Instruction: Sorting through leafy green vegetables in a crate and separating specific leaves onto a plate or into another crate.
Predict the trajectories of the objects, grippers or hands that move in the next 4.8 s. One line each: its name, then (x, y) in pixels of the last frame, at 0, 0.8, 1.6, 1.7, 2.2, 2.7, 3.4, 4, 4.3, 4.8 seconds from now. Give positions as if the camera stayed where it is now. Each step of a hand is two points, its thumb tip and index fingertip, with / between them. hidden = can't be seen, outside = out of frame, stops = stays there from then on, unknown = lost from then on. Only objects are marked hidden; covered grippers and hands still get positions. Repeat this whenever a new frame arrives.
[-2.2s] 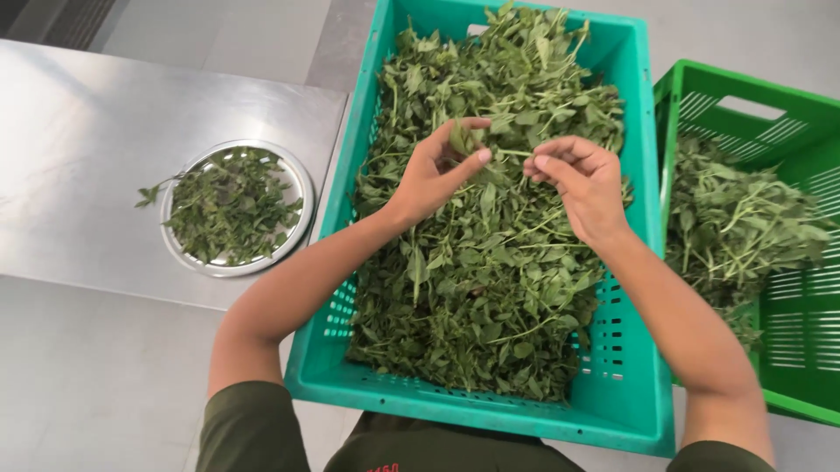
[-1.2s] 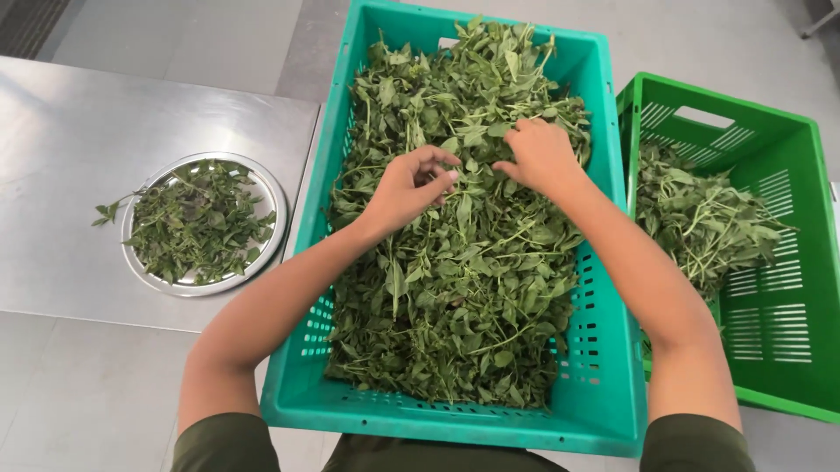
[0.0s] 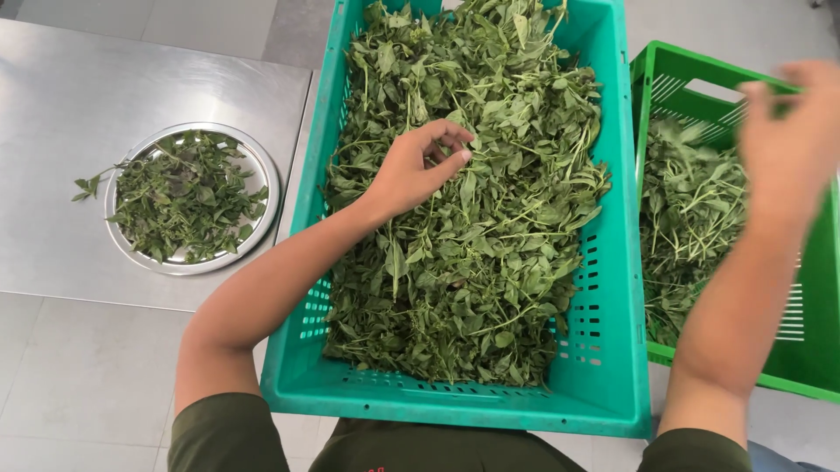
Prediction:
bushy leafy sprig: hidden (524, 78) (519, 134) (512, 141) (493, 144) (497, 142) (504, 156) (521, 155) (505, 160) (521, 192)
left hand: (467, 157)/(470, 141) (474, 150)/(465, 115) (487, 170)/(489, 161) (491, 172)/(491, 148) (480, 160)/(479, 142) (475, 169)/(471, 129) (468, 185)/(475, 165) (474, 219)/(491, 209) (481, 185)/(473, 155) (469, 222)/(461, 224)
right hand: (755, 93)/(784, 78) (567, 60)/(570, 58) (559, 144)/(543, 124) (554, 157)/(549, 140) (486, 178)/(489, 141) (493, 167)/(484, 156) (495, 179)/(491, 175) (513, 179)/(506, 164) (498, 183)/(491, 172) (507, 210)/(495, 198)

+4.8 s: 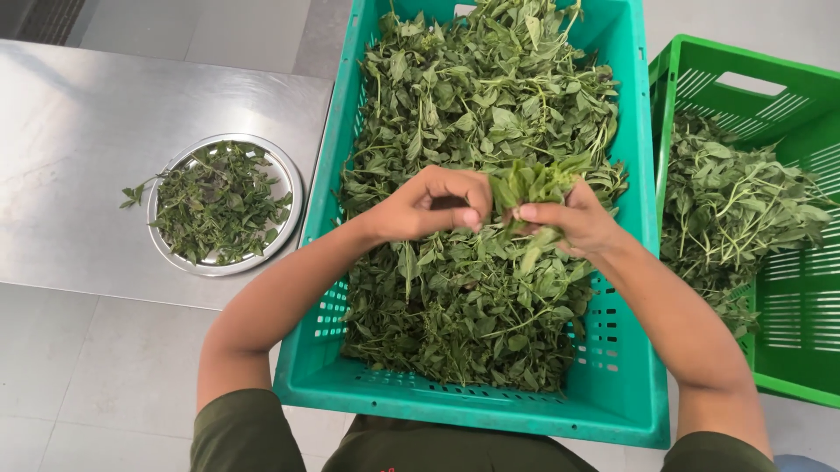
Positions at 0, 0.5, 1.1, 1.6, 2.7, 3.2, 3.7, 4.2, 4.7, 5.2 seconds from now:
bushy leafy sprig: (535, 197) (514, 179) (510, 160) (494, 214) (507, 189) (759, 159) hidden hidden hidden hidden
branched leafy sprig: hidden hidden hidden hidden hidden hidden hidden (574, 101) (508, 120) (487, 176)
left hand: (481, 227)/(473, 229) (501, 185)/(492, 156) (473, 180)/(471, 159) (493, 204)/(474, 210) (483, 187)/(488, 176) (468, 157)/(467, 135) (467, 151)/(466, 133) (478, 161)/(474, 145) (497, 179)/(496, 171) (484, 198)/(491, 185)
right hand: (521, 214)/(509, 202) (520, 186)/(505, 169) (517, 166)/(510, 165) (500, 207)/(498, 197) (506, 191)/(520, 174) (783, 170)/(827, 116) (522, 130)/(518, 121) (601, 86)/(606, 77) (553, 82)/(563, 33) (529, 141)/(524, 138)

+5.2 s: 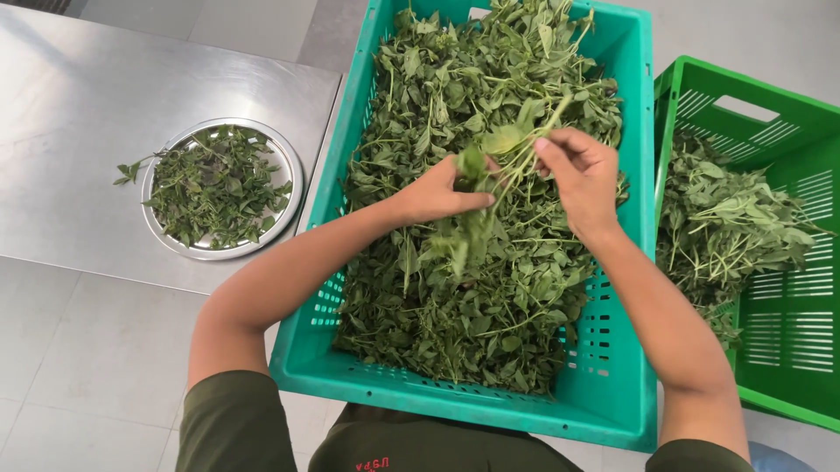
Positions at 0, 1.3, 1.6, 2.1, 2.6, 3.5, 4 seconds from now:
branched leafy sprig: (496, 177) (514, 151) (513, 155) (501, 173) (506, 264) (502, 167) (512, 172)
left hand: (492, 199)/(499, 186) (492, 189)/(490, 141) (484, 190)/(484, 150) (488, 184)/(500, 160) (484, 218)/(478, 222) (493, 200)/(500, 190) (498, 191)/(492, 169)
right hand: (539, 146)/(534, 143) (537, 156)/(533, 138) (533, 155)/(530, 150) (511, 183)/(506, 170) (512, 220)/(508, 220) (509, 180)/(522, 153) (512, 185)/(514, 175)

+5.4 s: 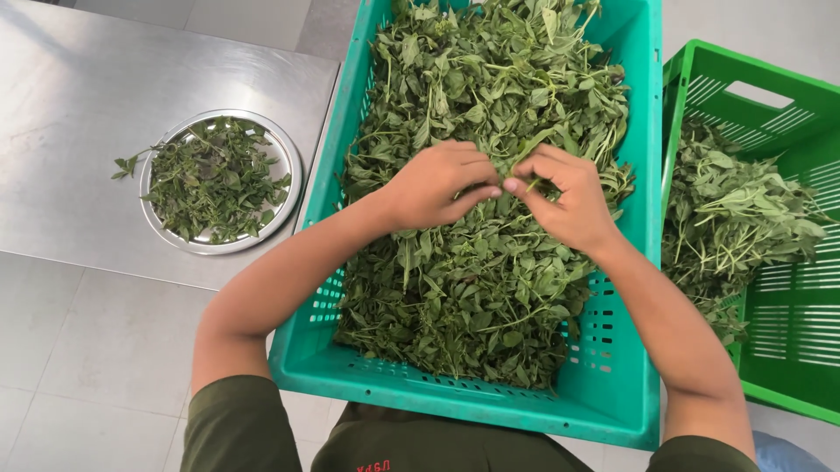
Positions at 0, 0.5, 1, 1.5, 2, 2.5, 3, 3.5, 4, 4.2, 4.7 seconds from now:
branched leafy sprig: (514, 173) (527, 289) (785, 199) hidden hidden hidden hidden hidden hidden hidden hidden
broad-leaved green sprig: hidden hidden hidden hidden (525, 82) (493, 142) (506, 178) (517, 188) (521, 238) (545, 224) (505, 183)
left hand: (495, 197)/(487, 187) (429, 321)/(425, 327) (464, 274)/(479, 253) (476, 257)/(477, 240) (501, 161)/(514, 161) (494, 170)/(496, 154) (489, 162)/(497, 126) (491, 197)/(493, 180) (497, 223)/(483, 224) (478, 266)/(462, 270) (494, 185)/(480, 173)
right hand: (509, 187)/(517, 181) (534, 277)/(532, 268) (758, 174)/(816, 146) (499, 87)/(503, 49) (577, 131)/(573, 130) (503, 169)/(507, 156) (513, 174)/(515, 168) (510, 178)/(515, 175) (504, 211)/(514, 223) (544, 183)/(535, 208) (511, 204)/(502, 153)

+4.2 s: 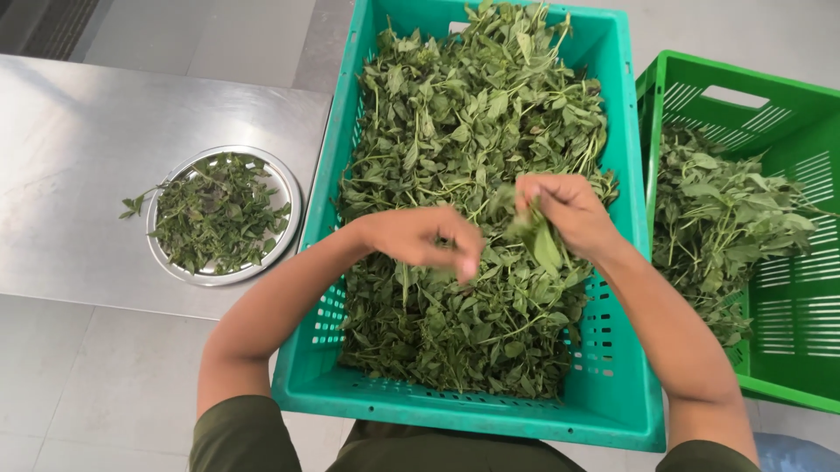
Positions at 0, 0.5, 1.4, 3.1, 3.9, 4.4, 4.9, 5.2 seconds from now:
broad-leaved green sprig: (533, 229) (491, 193) (547, 266) (795, 99) hidden hidden hidden hidden
leafy green sprig: hidden hidden hidden hidden (463, 110) (469, 140) (474, 157) (479, 184)
left hand: (468, 273)/(455, 279) (479, 195)/(466, 185) (460, 282)/(466, 287) (420, 117)/(414, 92) (430, 136)/(428, 126) (452, 154)/(457, 122) (457, 155)/(460, 141) (472, 172)/(459, 169)
right hand: (528, 191)/(523, 215) (499, 213)/(487, 165) (541, 232)/(541, 242) (777, 143)/(797, 129) (477, 181)/(478, 142) (492, 160)/(491, 145) (485, 168)/(485, 158) (479, 183)/(488, 183)

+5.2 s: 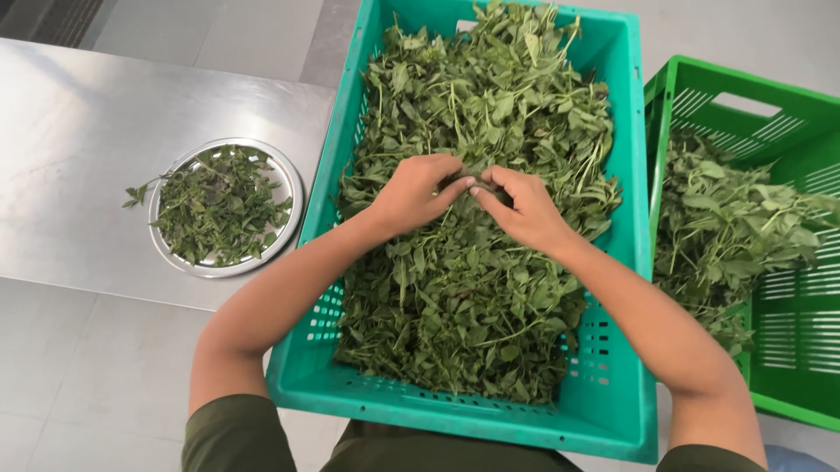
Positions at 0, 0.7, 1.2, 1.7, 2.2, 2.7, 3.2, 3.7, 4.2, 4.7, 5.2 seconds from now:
leafy green sprig: (475, 194) (500, 178) (485, 143) (800, 129) hidden hidden hidden hidden hidden hidden hidden
small leafy sprig: hidden hidden hidden hidden (465, 180) (470, 162) (500, 152) (526, 153) (683, 103) hidden hidden
left hand: (468, 182)/(456, 178) (483, 236)/(484, 218) (476, 194)/(460, 186) (441, 164)/(440, 154) (446, 166)/(439, 161) (449, 152)/(452, 152) (459, 167)/(460, 171) (432, 154)/(430, 155) (434, 161)/(436, 156) (458, 188)/(450, 184) (467, 227)/(477, 208)
right hand: (475, 193)/(485, 194) (521, 147)/(512, 143) (505, 165)/(488, 147) (761, 173)/(810, 169) (534, 173)/(539, 149) (497, 160)/(486, 192) (505, 162)/(490, 158) (528, 167)/(512, 162) (689, 128)/(684, 127) (562, 204)/(577, 165) (579, 173)/(565, 167)

